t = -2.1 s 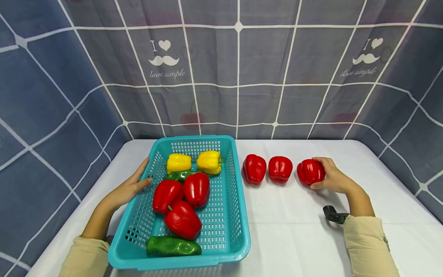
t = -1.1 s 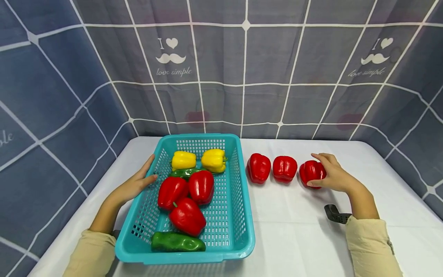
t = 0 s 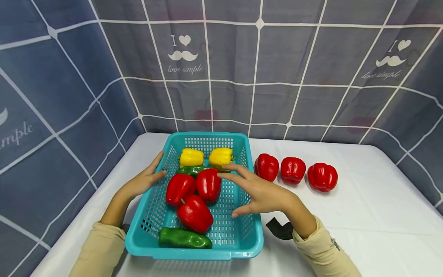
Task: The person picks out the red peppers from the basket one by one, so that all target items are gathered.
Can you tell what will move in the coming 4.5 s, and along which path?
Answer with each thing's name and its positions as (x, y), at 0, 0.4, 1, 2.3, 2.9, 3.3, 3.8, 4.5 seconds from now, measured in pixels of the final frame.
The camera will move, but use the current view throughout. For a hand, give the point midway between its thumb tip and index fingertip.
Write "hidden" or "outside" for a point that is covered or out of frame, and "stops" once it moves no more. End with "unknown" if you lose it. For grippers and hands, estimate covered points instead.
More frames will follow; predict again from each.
red bell pepper: (195, 214) (195, 214) (195, 214) (198, 215) (199, 211) (203, 209) (225, 195) (254, 184)
right hand: (223, 196) (204, 203) (196, 217) (198, 219) (201, 213) (205, 211) (229, 197) (260, 186)

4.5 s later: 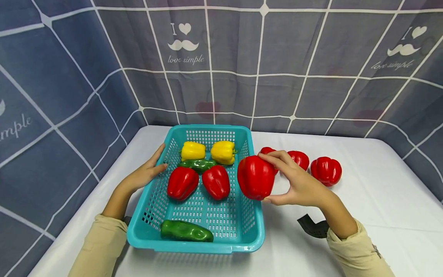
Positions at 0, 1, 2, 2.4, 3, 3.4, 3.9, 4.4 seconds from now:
red bell pepper: (256, 178) (276, 178) (270, 185) (269, 186) (268, 189) stops
right hand: (262, 180) (281, 181) (272, 188) (270, 189) (268, 191) stops

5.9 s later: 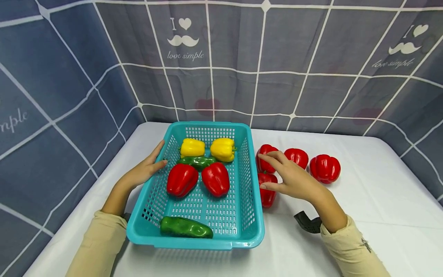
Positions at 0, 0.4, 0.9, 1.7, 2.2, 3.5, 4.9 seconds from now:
red bell pepper: (182, 180) (182, 180) (182, 180) (182, 180) (182, 180) (180, 180) (216, 150)
right hand: (260, 173) (256, 162) (230, 149) (185, 159) (176, 175) (171, 183) (211, 151)

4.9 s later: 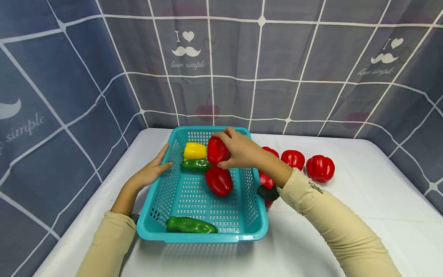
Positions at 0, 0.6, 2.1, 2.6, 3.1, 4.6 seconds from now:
red bell pepper: (219, 151) (247, 145) (298, 176) (298, 181) (297, 185) (290, 181)
right hand: (215, 151) (241, 145) (296, 182) (295, 186) (295, 191) (276, 167)

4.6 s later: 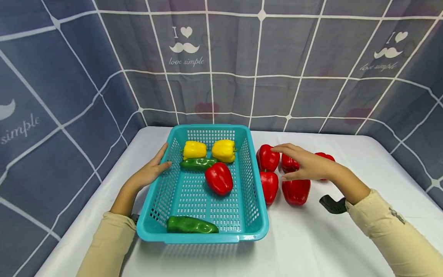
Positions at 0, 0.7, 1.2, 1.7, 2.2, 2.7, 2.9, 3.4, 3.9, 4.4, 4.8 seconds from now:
red bell pepper: (219, 178) (219, 178) (219, 178) (219, 180) (217, 180) (217, 178) (218, 177) (232, 164) (275, 155) (319, 165) (334, 182)
right hand: (277, 166) (228, 173) (222, 177) (219, 181) (217, 181) (217, 178) (217, 177) (235, 165) (280, 157) (323, 168) (339, 186)

